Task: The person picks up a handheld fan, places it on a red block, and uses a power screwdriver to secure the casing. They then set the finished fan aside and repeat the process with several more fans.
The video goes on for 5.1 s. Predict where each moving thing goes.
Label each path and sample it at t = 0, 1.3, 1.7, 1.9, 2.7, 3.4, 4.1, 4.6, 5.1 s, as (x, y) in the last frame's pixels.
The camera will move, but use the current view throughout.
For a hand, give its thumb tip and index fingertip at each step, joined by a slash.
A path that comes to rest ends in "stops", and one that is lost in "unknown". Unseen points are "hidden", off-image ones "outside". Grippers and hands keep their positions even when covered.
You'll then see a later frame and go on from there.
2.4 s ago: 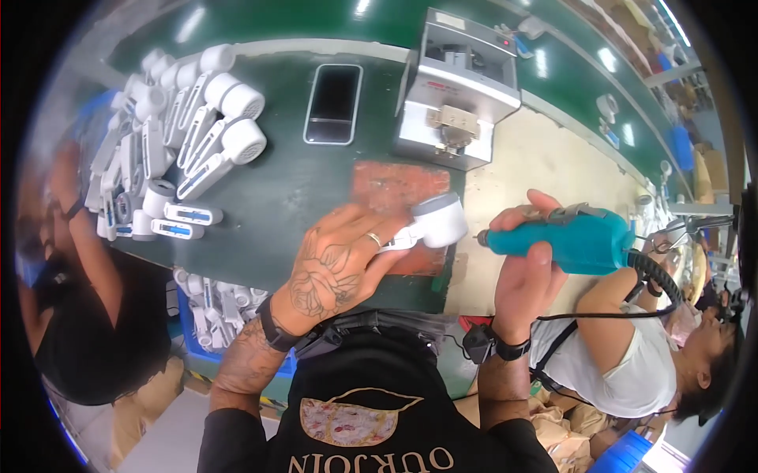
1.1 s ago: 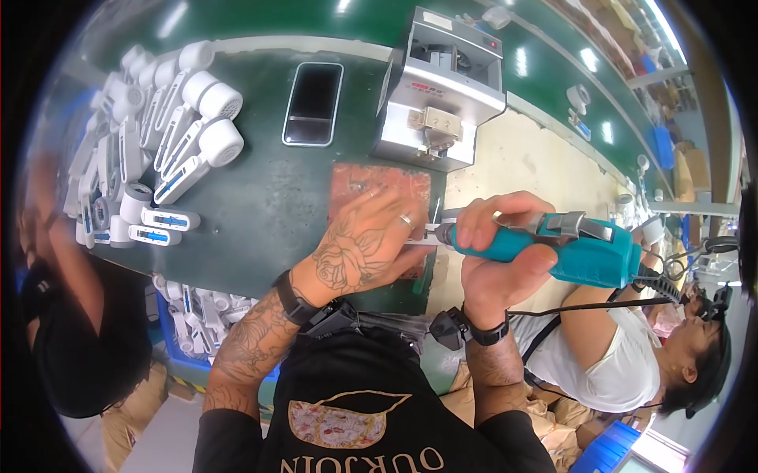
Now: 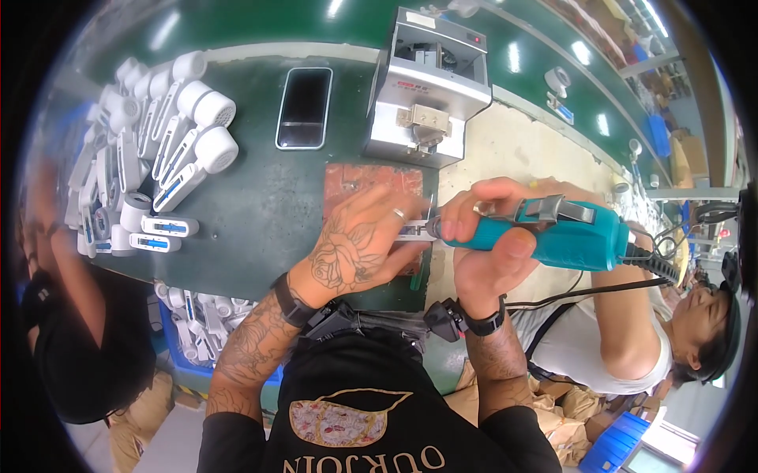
teal power screwdriver: (535, 234) (534, 171) (519, 174) (509, 166) (506, 97) (516, 209) (544, 343) (536, 330) (560, 295)
white handheld fan: (419, 229) (421, 215) (419, 216) (414, 214) (418, 213) (415, 214) (272, 153) hidden hidden
left hand: (418, 245)/(416, 215) (406, 228)/(414, 185) (405, 229)/(413, 186) (405, 229)/(411, 185) (396, 218)/(410, 191) (403, 222)/(414, 189) (250, 199)/(241, 163) (231, 146)/(220, 113) (513, 220)/(503, 190)
right hand: (518, 253)/(478, 185) (533, 172)/(473, 140) (500, 170)/(458, 157) (486, 164)/(453, 161) (480, 81)/(453, 90) (506, 217)/(466, 189) (578, 355)/(542, 313) (514, 351)/(500, 296) (544, 299)/(534, 265)

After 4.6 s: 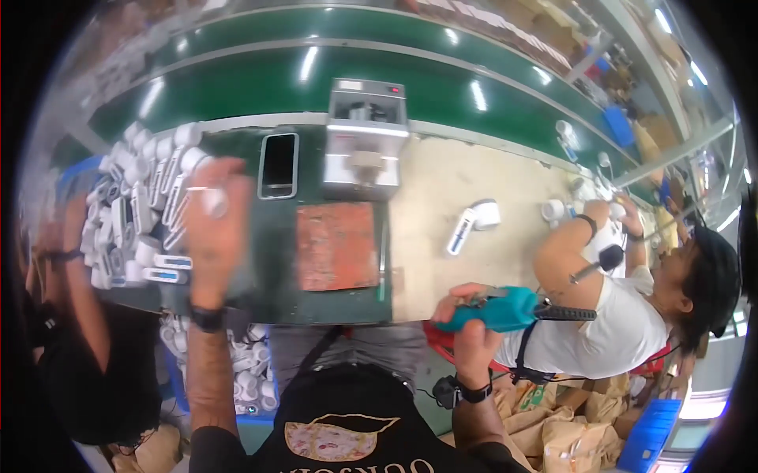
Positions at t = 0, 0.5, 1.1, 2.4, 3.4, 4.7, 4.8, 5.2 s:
teal power screwdriver: (491, 311) (518, 284) (478, 224) (454, 215) (454, 209) (438, 175) (439, 173) (434, 168)
white handheld fan: (473, 223) (479, 224) (390, 233) (386, 237) (387, 234) (381, 232) stops
left hand: (241, 186)/(233, 163) (473, 236)/(460, 213) (388, 256)/(387, 234) (384, 261)/(383, 237) (387, 258)/(386, 239) (378, 248)/(380, 219) stops
right hand: (470, 327)/(457, 289) (498, 286)/(490, 265) (487, 227)/(443, 202) (436, 224)/(415, 194) (438, 218)/(412, 193) (413, 169)/(404, 174) stops

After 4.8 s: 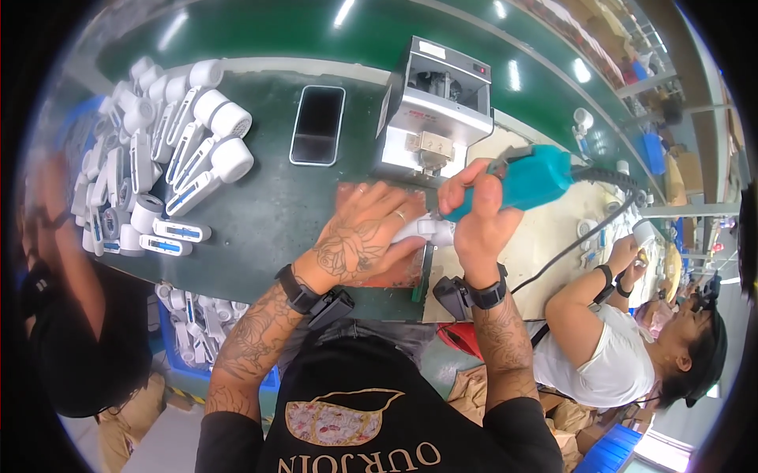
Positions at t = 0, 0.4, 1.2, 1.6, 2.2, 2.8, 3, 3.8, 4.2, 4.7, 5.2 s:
teal power screwdriver: (514, 186) (508, 177) (526, 210) (513, 222) (508, 220) (526, 265) (500, 249) (505, 194) (519, 192) (506, 191) (494, 184)
white handheld fan: (424, 229) (424, 228) (427, 226) (422, 228) (412, 239) (122, 167) (109, 151) hidden hidden hidden hidden
left hand: (416, 240)/(416, 208) (415, 240)/(416, 205) (414, 235)/(421, 207) (412, 239)/(419, 209) (407, 251)/(423, 217) (125, 192)/(118, 172) (118, 160)/(106, 151) (293, 228)/(298, 212) (304, 224)/(310, 224) (317, 224)/(313, 219) (314, 222)/(309, 216)
right hand: (488, 178)/(464, 174) (485, 169)/(463, 170) (511, 206)/(478, 185) (494, 221)/(467, 203) (481, 219)/(460, 212) (503, 267)/(496, 236) (469, 241)/(475, 228) (479, 186)/(489, 171) (495, 175)/(501, 162) (483, 181)/(489, 164) (462, 181)/(467, 170)

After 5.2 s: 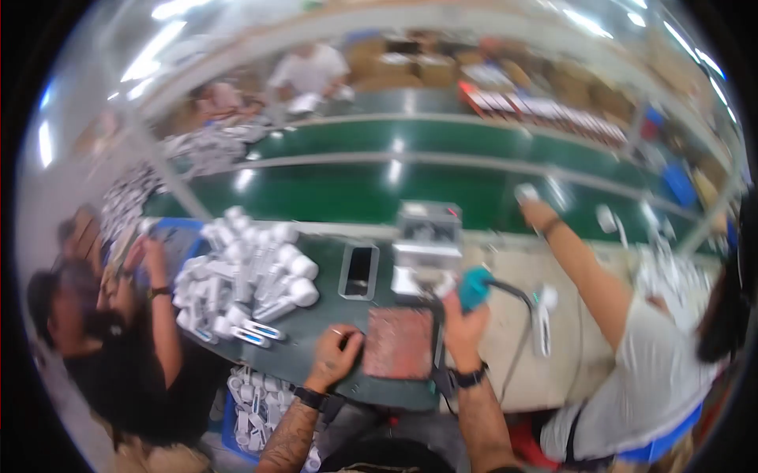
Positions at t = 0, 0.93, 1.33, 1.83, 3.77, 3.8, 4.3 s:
teal power screwdriver: (473, 290) (548, 380) (529, 355) (450, 242) (446, 251) (448, 255) (462, 308)
white handheld fan: (544, 316) (532, 300) (442, 338) (427, 335) stops
left hand: (355, 336)/(353, 332) (531, 313)/(520, 306) (433, 345)/(431, 328) (421, 347)/(421, 323) stops
right hand: (445, 293)/(451, 285) (524, 377)/(532, 358) (519, 359)/(506, 335) (426, 238)/(425, 240) (428, 249)/(426, 256) (429, 253)/(427, 260) (440, 310)/(440, 305)

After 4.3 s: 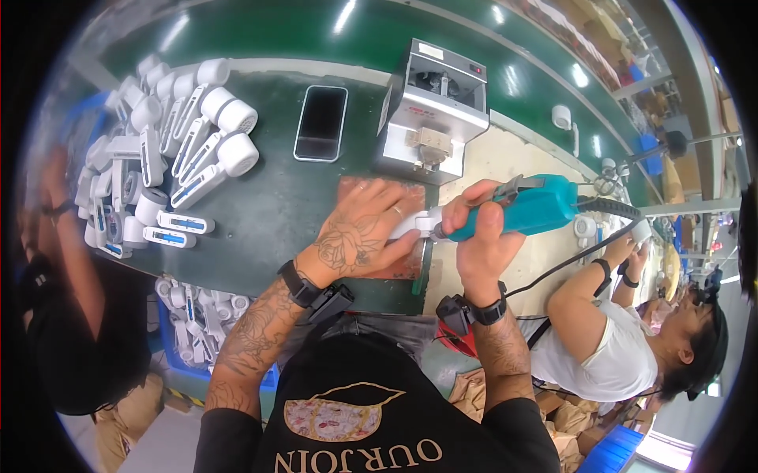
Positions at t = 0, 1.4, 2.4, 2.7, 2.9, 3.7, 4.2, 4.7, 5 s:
teal power screwdriver: (512, 210) (540, 250) (552, 226) (544, 223) (552, 210) (544, 204) (521, 201) (519, 236) (526, 252)
white handheld fan: (420, 223) (93, 146) hidden hidden hidden hidden hidden hidden hidden
left hand: (414, 235)/(419, 204) (97, 143)/(89, 142) unknown
right hand: (492, 209)/(468, 193) (543, 258)/(515, 227) (531, 221)/(507, 201) (529, 215)/(505, 194) (530, 203)/(504, 184) (553, 194)/(515, 175) (504, 187)/(483, 175) (508, 226)/(491, 204) (512, 244)/(496, 219)

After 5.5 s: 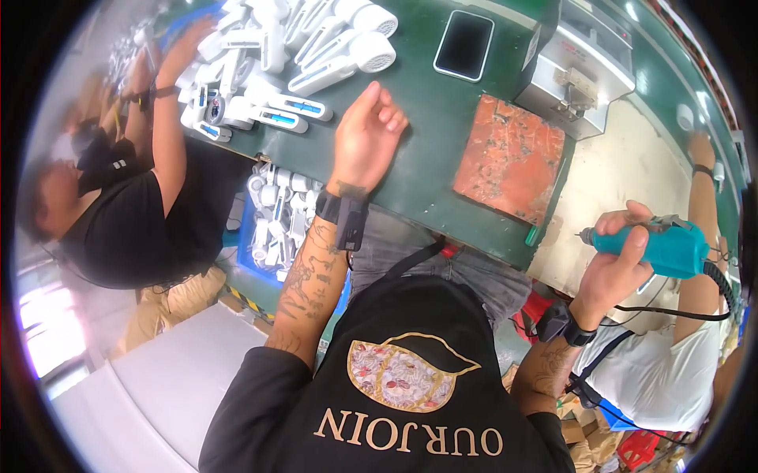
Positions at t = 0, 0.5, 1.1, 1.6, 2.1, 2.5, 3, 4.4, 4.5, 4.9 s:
teal power screwdriver: (651, 246) (660, 223) (656, 240) (651, 230) (650, 230) (648, 230) (663, 244) (657, 250) (666, 249) (683, 127)
white handheld fan: (646, 283) (646, 283) (646, 283) (646, 283) (646, 283) (646, 283) hidden (585, 194) (573, 194) (566, 176)
left hand: (371, 87)/(383, 103) (366, 86)/(376, 101) (372, 87)/(384, 100) (368, 85)/(383, 99) (370, 85)/(385, 99) (368, 86)/(384, 100) (385, 83)/(396, 95) (566, 204)/(574, 188) (556, 198)/(566, 181) (555, 182)/(562, 158)
right hand: (642, 230)/(629, 202) (667, 218)/(633, 179) (657, 229)/(639, 195) (652, 217)/(633, 183) (651, 215)/(634, 182) (648, 215)/(632, 183) (657, 228)/(642, 195) (646, 237)/(635, 214) (667, 244)/(648, 205) (681, 108)/(642, 85)

